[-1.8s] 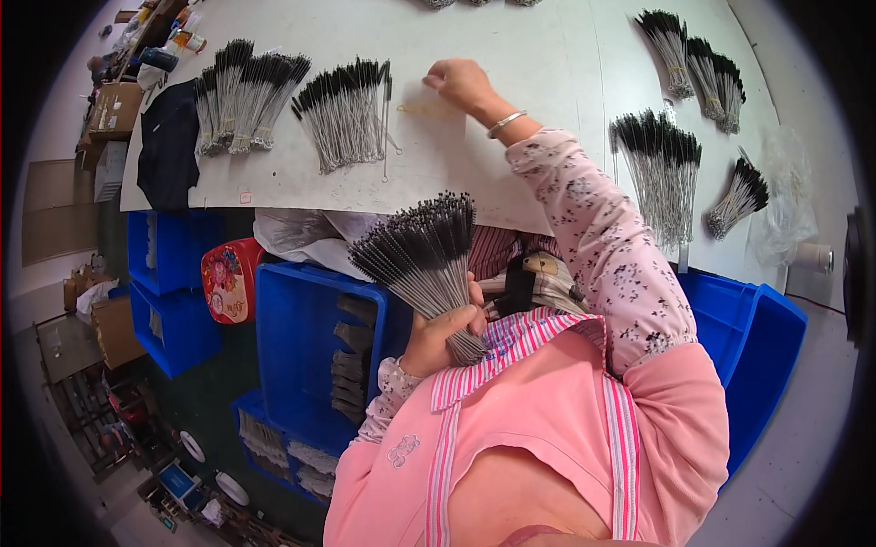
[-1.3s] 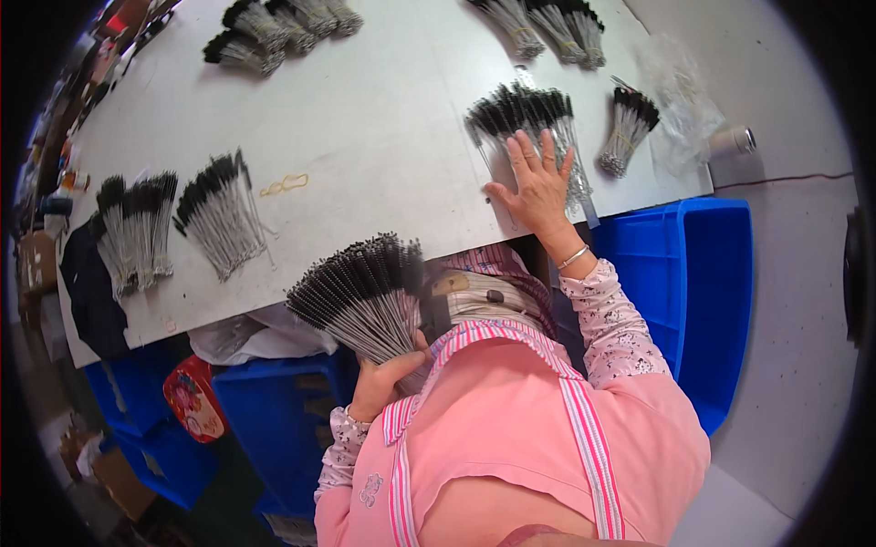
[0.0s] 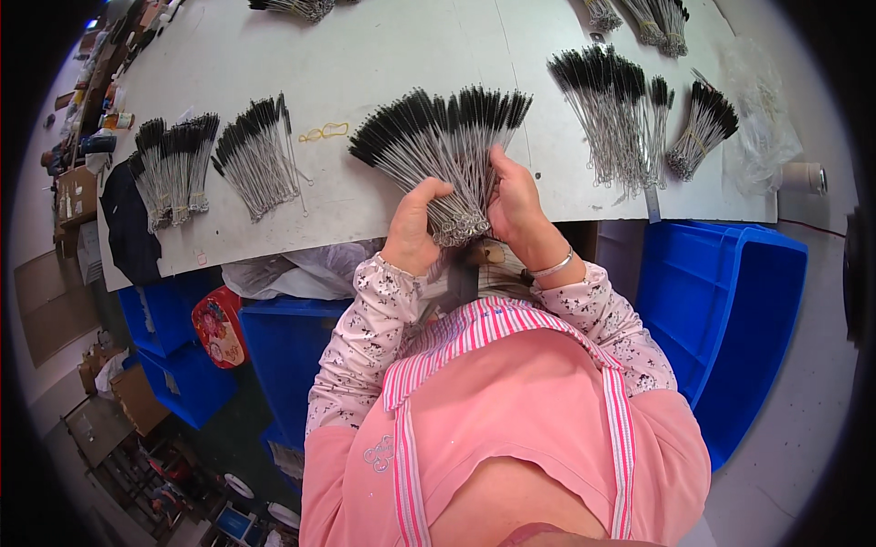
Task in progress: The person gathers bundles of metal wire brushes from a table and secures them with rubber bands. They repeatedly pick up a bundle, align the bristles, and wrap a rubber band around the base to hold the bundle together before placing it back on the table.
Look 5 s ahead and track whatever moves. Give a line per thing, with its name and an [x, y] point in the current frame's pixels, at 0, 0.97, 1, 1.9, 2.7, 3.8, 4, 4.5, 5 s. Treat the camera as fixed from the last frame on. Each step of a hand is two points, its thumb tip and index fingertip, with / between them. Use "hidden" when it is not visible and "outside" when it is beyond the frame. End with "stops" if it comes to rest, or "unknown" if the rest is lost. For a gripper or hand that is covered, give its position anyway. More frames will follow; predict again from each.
large bundle of black-bristled wire brushes: [445, 157] [419, 163] [419, 163] [408, 162] [403, 162] [395, 169] [392, 169] [395, 169] [390, 176]
loose bunch of black-bristled wire brushes: hidden hidden hidden [489, 115] [490, 119] [479, 114] [479, 119] [470, 115] [465, 121]
left hand: [453, 185]/[461, 176] [461, 194]/[454, 181] [460, 195]/[453, 181] [449, 189]/[454, 177] [446, 194]/[449, 186] [444, 194]/[445, 186] [447, 195]/[448, 184] [451, 197]/[445, 176] [450, 197]/[442, 177]
right hand: [495, 144]/[465, 144] [491, 155]/[485, 152] [492, 155]/[487, 151] [466, 156]/[481, 146] [443, 162]/[450, 172] [462, 148]/[479, 128] [434, 169]/[445, 161] [467, 147]/[469, 132] [434, 163]/[446, 152]

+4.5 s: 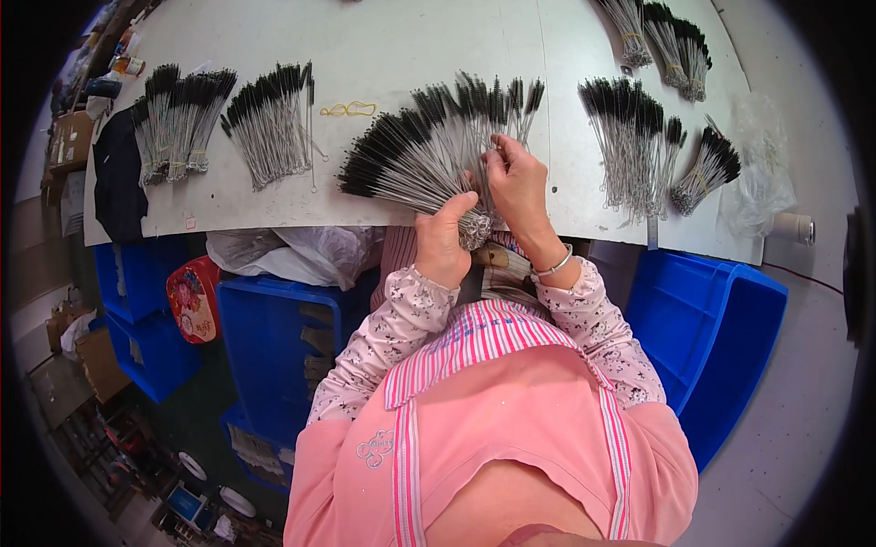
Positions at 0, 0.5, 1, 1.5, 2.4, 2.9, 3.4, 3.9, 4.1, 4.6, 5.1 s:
large bundle of black-bristled wire brushes: [418, 159] [412, 164] [415, 165] [416, 163] [412, 163] [405, 168] [405, 165] [401, 165] stops
left hand: [470, 196]/[467, 175] [470, 196]/[464, 175] [469, 197]/[467, 173] [468, 205]/[470, 177] [460, 200]/[461, 178] [454, 195]/[458, 164] [454, 194]/[459, 165] [451, 188]/[451, 158] [453, 189]/[453, 161] [446, 197]/[455, 170] [447, 194]/[453, 167]
right hand: [492, 151]/[495, 137] [459, 160]/[470, 151] [484, 151]/[488, 145] [472, 151]/[475, 155] [468, 149]/[464, 156] [477, 145]/[478, 157] [480, 142]/[478, 152] [516, 117]/[508, 122] [495, 125]/[504, 121] [455, 148]/[453, 159] [469, 140]/[470, 150]

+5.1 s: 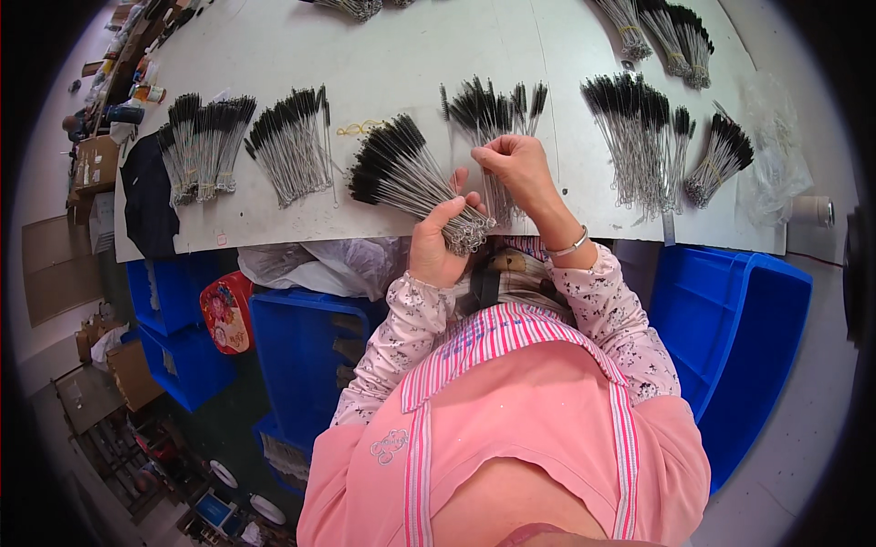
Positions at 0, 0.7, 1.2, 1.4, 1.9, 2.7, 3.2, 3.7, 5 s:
large bundle of black-bristled wire brushes: [411, 179] [414, 180] [422, 168] [415, 167] [404, 165] [398, 161] stops
left hand: [459, 203]/[464, 177] [463, 206]/[464, 179] [463, 211]/[469, 185] [460, 205]/[461, 180] [457, 199]/[451, 176] [447, 190]/[441, 170] [439, 188]/[434, 170] [448, 188]/[435, 165] [454, 177]/[441, 166]
right hand: [478, 150]/[480, 159] [464, 155]/[464, 166] [462, 159]/[460, 168] [459, 155]/[457, 161] [455, 160]/[459, 162] [458, 157]/[457, 156] [470, 154]/[460, 152] [459, 150]/[455, 154] [465, 144]/[466, 146]

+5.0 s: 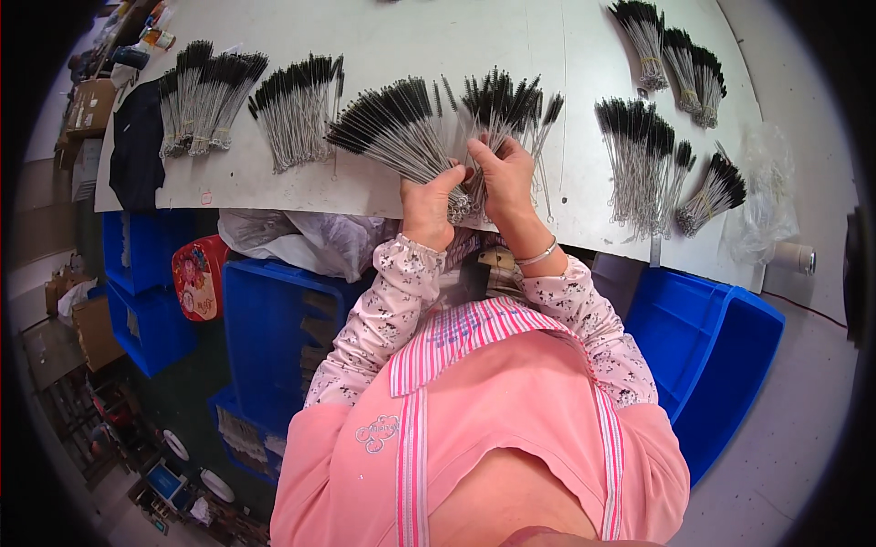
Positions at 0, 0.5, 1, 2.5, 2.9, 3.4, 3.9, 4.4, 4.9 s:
large bundle of black-bristled wire brushes: [404, 142] [405, 139] [402, 137] [398, 128] [394, 126] [388, 132] [395, 129] [395, 132] [388, 134]
loose bunch of black-bristled wire brushes: [506, 131] [509, 130] [518, 138] [528, 133] stops
left hand: [460, 169]/[449, 156] [456, 166]/[444, 151] [451, 163]/[439, 141] [448, 159]/[428, 135] [442, 165]/[418, 137] [439, 158]/[418, 138] [439, 155]/[429, 143] stops
right hand: [477, 139]/[477, 141] [485, 140]/[492, 137] [483, 151]/[486, 135] [474, 130]/[459, 131] [451, 133]/[445, 135] [463, 133]/[454, 137] [451, 131]/[446, 131] [458, 132]/[451, 133] [457, 131]/[455, 133]

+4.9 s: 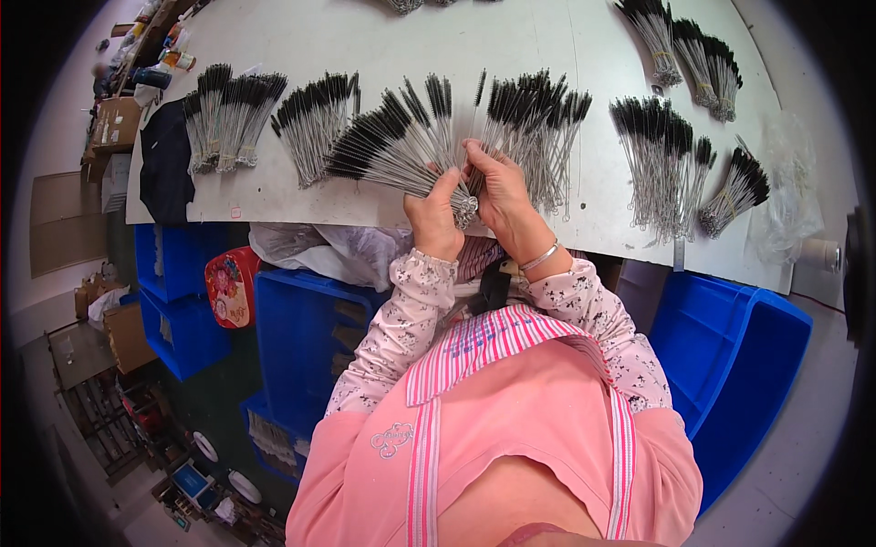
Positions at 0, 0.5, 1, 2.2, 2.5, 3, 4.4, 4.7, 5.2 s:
large bundle of black-bristled wire brushes: [404, 148] [412, 163] [419, 166] [415, 171] [413, 171] [405, 166] [399, 164] [392, 167] [390, 169]
left hand: [454, 170]/[440, 157] [452, 178]/[450, 174] [455, 176]/[457, 173] [453, 188]/[453, 184] [456, 188]/[455, 180] [448, 183]/[447, 170] [445, 185]/[432, 164] [445, 186]/[431, 167] [453, 189]/[434, 170]
right hand: [471, 141]/[470, 144] [463, 153]/[468, 157] [464, 151]/[471, 156] [458, 160]/[460, 165] [458, 156]/[455, 161] [456, 160]/[454, 156] [462, 157]/[465, 149] stops

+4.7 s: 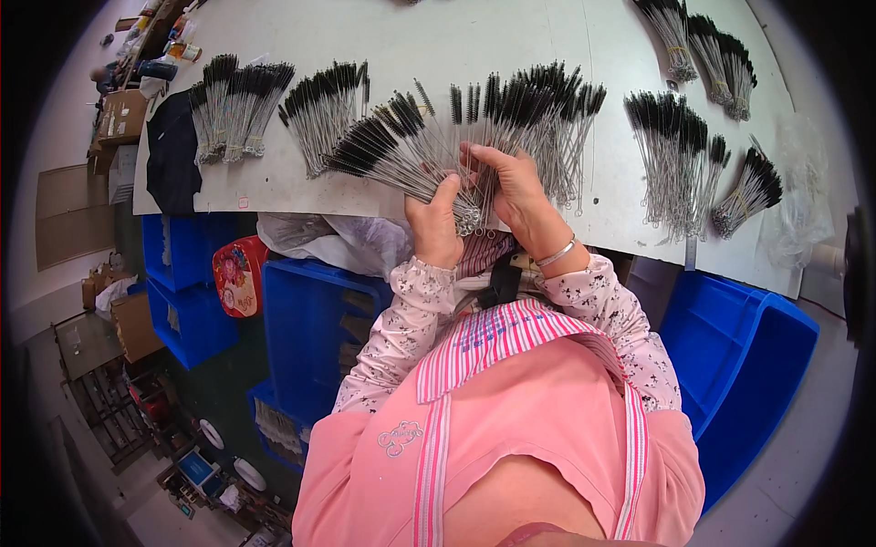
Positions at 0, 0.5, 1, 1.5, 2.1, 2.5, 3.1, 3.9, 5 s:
large bundle of black-bristled wire brushes: [402, 157] [401, 159] [399, 164] [403, 157] [406, 157] [398, 169] [380, 162] [408, 159] [372, 161]
left hand: [456, 178]/[442, 158] [464, 181]/[445, 161] [460, 181]/[441, 159] [465, 181]/[442, 160] [469, 180]/[446, 157] [455, 179]/[439, 165] [448, 171]/[430, 167] [471, 180]/[452, 168] [424, 167]/[418, 172]
right hand: [473, 147]/[477, 141] [471, 150]/[481, 144] [472, 150]/[481, 144] [469, 150]/[480, 138] [468, 149]/[482, 136] [468, 146]/[479, 143] [491, 126]/[504, 90] [473, 148]/[477, 151] [482, 152]/[479, 149]

